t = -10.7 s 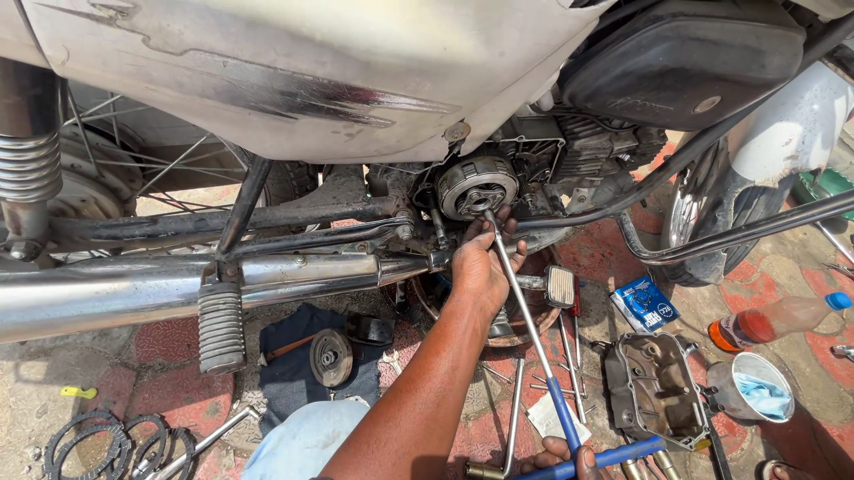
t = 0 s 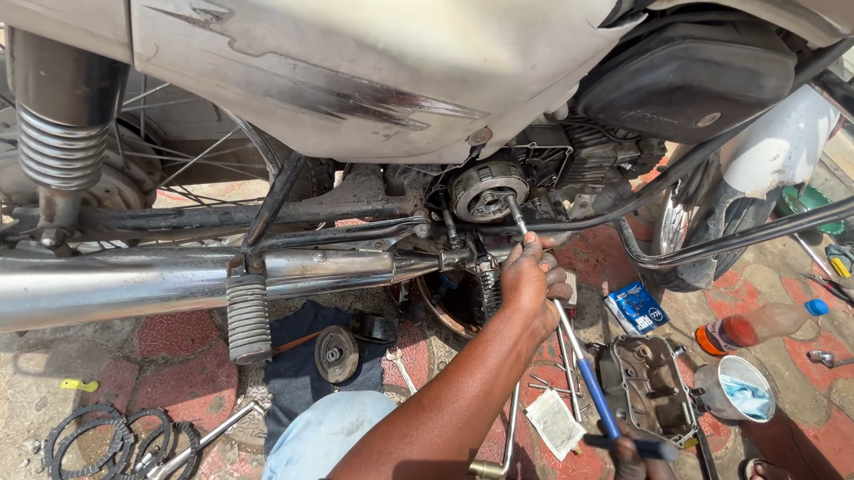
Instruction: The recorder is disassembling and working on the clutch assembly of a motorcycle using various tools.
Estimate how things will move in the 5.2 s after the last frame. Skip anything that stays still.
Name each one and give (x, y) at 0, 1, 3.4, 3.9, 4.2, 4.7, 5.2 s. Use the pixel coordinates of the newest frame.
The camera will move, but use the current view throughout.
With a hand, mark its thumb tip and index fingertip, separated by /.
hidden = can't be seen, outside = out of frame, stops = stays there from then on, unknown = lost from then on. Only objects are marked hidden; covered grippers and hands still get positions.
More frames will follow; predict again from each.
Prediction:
blue T-handle socket wrench: (568, 333) (538, 358) (529, 351) (536, 344) (524, 343) (527, 345) (541, 347)
left hand: (531, 234)/(553, 244) (503, 257)/(526, 267) (494, 235)/(513, 238) (496, 235)/(509, 237) (487, 229)/(502, 231) (491, 237)/(500, 233) (506, 234)/(515, 236)
right hand: (639, 437)/(615, 429) (585, 450)/(569, 434) unknown

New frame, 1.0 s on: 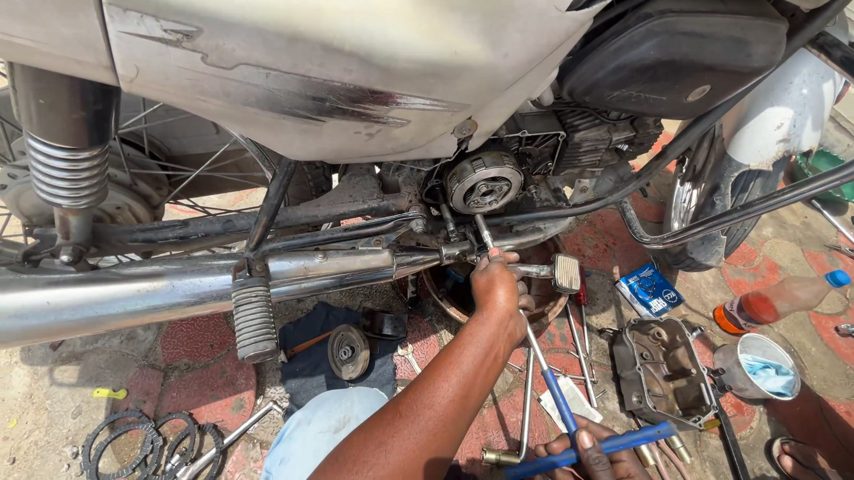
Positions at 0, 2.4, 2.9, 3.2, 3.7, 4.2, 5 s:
blue T-handle socket wrench: (536, 347) (526, 340) (533, 333) (521, 333) (525, 335) (540, 336) (547, 330)
left hand: (495, 248)/(518, 257) (485, 228)/(504, 229) (487, 228)/(501, 229) (478, 222)/(493, 223) (482, 230)/(491, 225) (498, 226)/(507, 228) (516, 271)/(543, 295)

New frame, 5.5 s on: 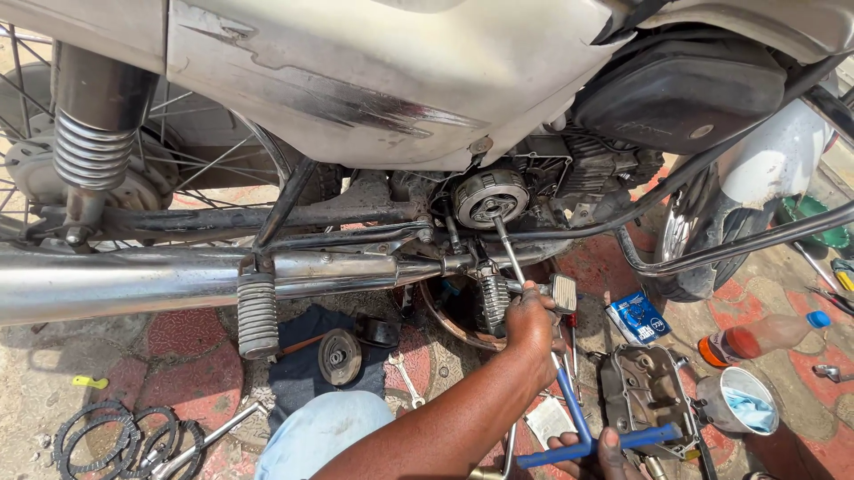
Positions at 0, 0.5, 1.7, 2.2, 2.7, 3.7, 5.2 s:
blue T-handle socket wrench: (548, 341) (541, 344) (552, 345) (549, 339) (555, 342) (502, 340) (544, 337)
left hand: (527, 283)/(549, 303) (522, 273)/(543, 294) (510, 261)/(542, 288) (514, 258)/(543, 280) (510, 258)/(539, 278) (469, 176)/(501, 195) (478, 171)/(490, 186)
right hand: (616, 440)/(582, 440) (605, 389)/(542, 381) (621, 434)/(580, 433) unknown

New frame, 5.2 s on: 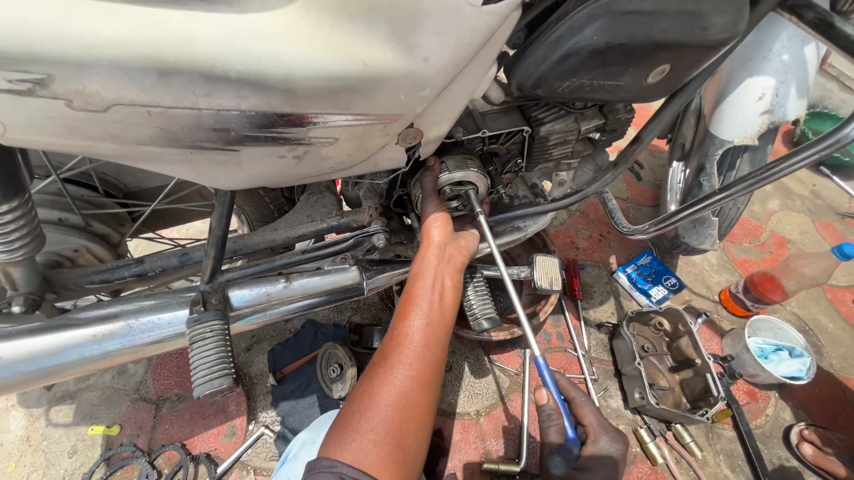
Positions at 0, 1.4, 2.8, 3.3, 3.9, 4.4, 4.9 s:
blue T-handle socket wrench: (527, 328) (501, 348) (498, 339) (506, 368) (596, 427) (541, 415) (541, 415)
maroon rag: hidden hidden hidden (484, 460) (484, 460) (485, 440) (448, 437)
left hand: (426, 159)/(451, 172) (424, 163)/(471, 182) (426, 160)/(481, 190) (416, 168)/(472, 189) (497, 239)/(495, 235) (492, 464)/(494, 450) outside/(450, 454)
right hand: (542, 389)/(553, 370) (521, 412)/(530, 379) (517, 408)/(526, 382) (528, 450)/(527, 418) (683, 470)/(683, 454) (660, 444)/(670, 436) (641, 373)/(654, 365)

